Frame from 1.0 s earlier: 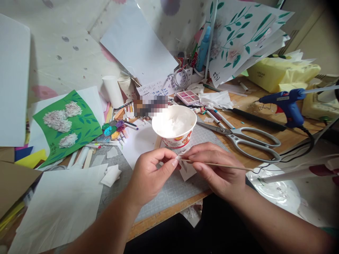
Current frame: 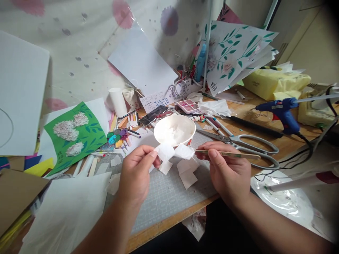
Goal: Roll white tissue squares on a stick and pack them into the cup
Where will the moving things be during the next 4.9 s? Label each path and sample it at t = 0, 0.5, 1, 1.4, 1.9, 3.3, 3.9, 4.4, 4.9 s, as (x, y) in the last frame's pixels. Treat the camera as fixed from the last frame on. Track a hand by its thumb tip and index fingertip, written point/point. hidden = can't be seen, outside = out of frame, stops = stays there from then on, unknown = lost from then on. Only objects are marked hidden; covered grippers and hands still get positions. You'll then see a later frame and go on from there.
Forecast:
thin wooden stick: (228, 154) (223, 158) (216, 161) (215, 162) (215, 162) (215, 163) (215, 163) (216, 167) (214, 168)
white tissue square: (184, 152) (186, 161) (185, 168) (184, 170) (184, 170) (184, 172) (183, 171) (181, 167) (182, 167)
left hand: (156, 151)/(158, 158) (160, 155)/(159, 145) (184, 171)/(181, 168) (182, 166)/(178, 166) (181, 165)/(178, 166) (183, 168)/(178, 166) (182, 166)/(179, 165) (184, 167)/(177, 163) (182, 166)/(175, 164)
right hand: (210, 152)/(207, 152) (204, 156)/(201, 155) (201, 165)/(197, 165) (199, 166)/(195, 166) (199, 166)/(194, 165) (198, 167)/(194, 166) (199, 167)/(194, 167) (195, 168)/(189, 169) (193, 169)/(188, 169)

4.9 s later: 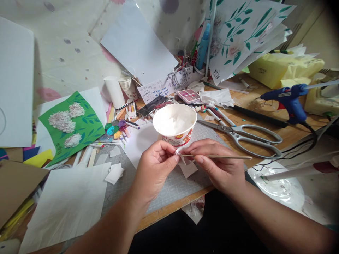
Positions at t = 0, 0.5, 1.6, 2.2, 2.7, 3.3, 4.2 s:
right hand: (194, 157)/(188, 158) (198, 156)/(195, 154) (194, 158)/(188, 159) (195, 158)/(190, 158) stops

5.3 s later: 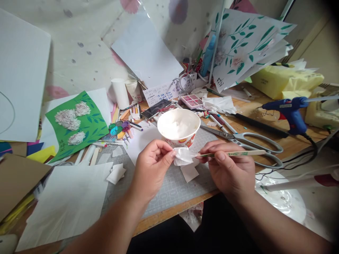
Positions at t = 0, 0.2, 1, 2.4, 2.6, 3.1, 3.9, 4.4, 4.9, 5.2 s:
thin wooden stick: (231, 154) (232, 146) (214, 153) (215, 152) (215, 152) (217, 160) (219, 150) (221, 152) (220, 153) (219, 157)
left hand: (176, 150)/(172, 152) (173, 149)/(169, 151) (172, 150)/(172, 153) (177, 155)/(178, 154) (177, 155)/(179, 155) (177, 154)/(176, 153) (173, 153)/(176, 150) (175, 157)/(182, 158) (176, 156)/(179, 161) (176, 156)/(177, 161)
right hand: (215, 154)/(212, 153) (224, 144)/(223, 144) (192, 155)/(185, 155) (198, 156)/(194, 155) (198, 155)/(194, 156) (194, 159)/(188, 160) (201, 151)/(197, 151) (203, 154)/(199, 151) (202, 157)/(199, 154) (197, 160)/(195, 157)

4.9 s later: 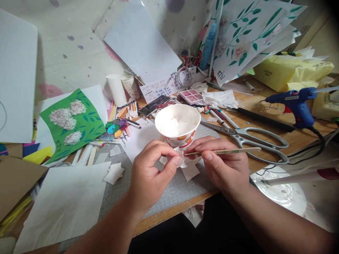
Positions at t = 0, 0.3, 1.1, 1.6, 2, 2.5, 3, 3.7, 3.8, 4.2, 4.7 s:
thin wooden stick: (223, 152) (221, 155) (221, 157) (220, 156) (221, 156) (221, 156) (220, 156) (218, 161) (218, 160) (217, 159) (220, 152)
left hand: (174, 155)/(178, 160) (174, 155)/(176, 160) (178, 154)/(175, 158) (178, 154)/(175, 158) (179, 154)/(175, 159) (179, 154)/(175, 158) (178, 155)/(176, 159) (175, 155)/(179, 158) (173, 154)/(179, 157) (178, 158)/(179, 158) (169, 150)/(172, 153)
right hand: (202, 155)/(199, 152) (198, 159)/(195, 156) (198, 161)/(193, 156) (197, 160)/(192, 157) (200, 160)/(195, 155) (199, 160)/(194, 156) (197, 160)/(192, 158) (192, 160)/(186, 160) (193, 159)/(187, 159) (192, 159)/(186, 160) (198, 153)/(195, 151)

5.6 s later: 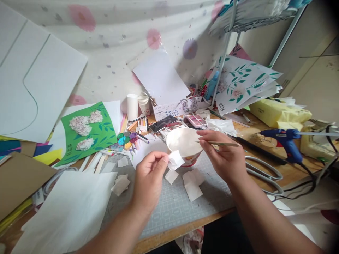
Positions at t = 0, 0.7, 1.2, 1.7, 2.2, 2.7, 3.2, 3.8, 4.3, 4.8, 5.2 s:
thin wooden stick: (218, 143) (225, 145) (218, 173) (215, 142) (221, 171) (225, 177) (224, 176) (230, 183) (228, 178) (227, 177) (226, 181)
white tissue square: (175, 160) (179, 160) (180, 164) (181, 163) (187, 171) (189, 175) (188, 175) (188, 179) (186, 181) (180, 176) (186, 179)
left hand: (167, 155)/(170, 159) (171, 159)/(175, 158) (175, 161)/(173, 160) (178, 160)/(174, 152) (183, 167)/(184, 171) (184, 172)/(190, 173) (186, 171)/(191, 171) (193, 172)/(189, 180) (191, 175)/(190, 176) (189, 176)/(192, 178) (191, 178)/(191, 180)
right hand: (202, 141)/(199, 142) (204, 142)/(201, 142) (193, 171)/(187, 171) (200, 140)/(196, 141) (208, 171)/(205, 168) (208, 181)/(207, 173) (207, 179)/(206, 173) (208, 187)/(207, 177) (210, 182)/(209, 173) (210, 181)/(209, 174) (205, 185)/(205, 178)

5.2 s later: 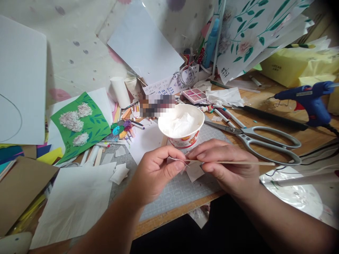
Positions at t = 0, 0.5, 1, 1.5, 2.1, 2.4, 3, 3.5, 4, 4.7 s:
left hand: (185, 162)/(186, 164) (184, 162)/(185, 167) (184, 164)/(185, 167) stops
right hand: (200, 169)/(198, 163) (199, 172)/(197, 166) (199, 172)/(197, 166) (200, 171)/(197, 167) stops

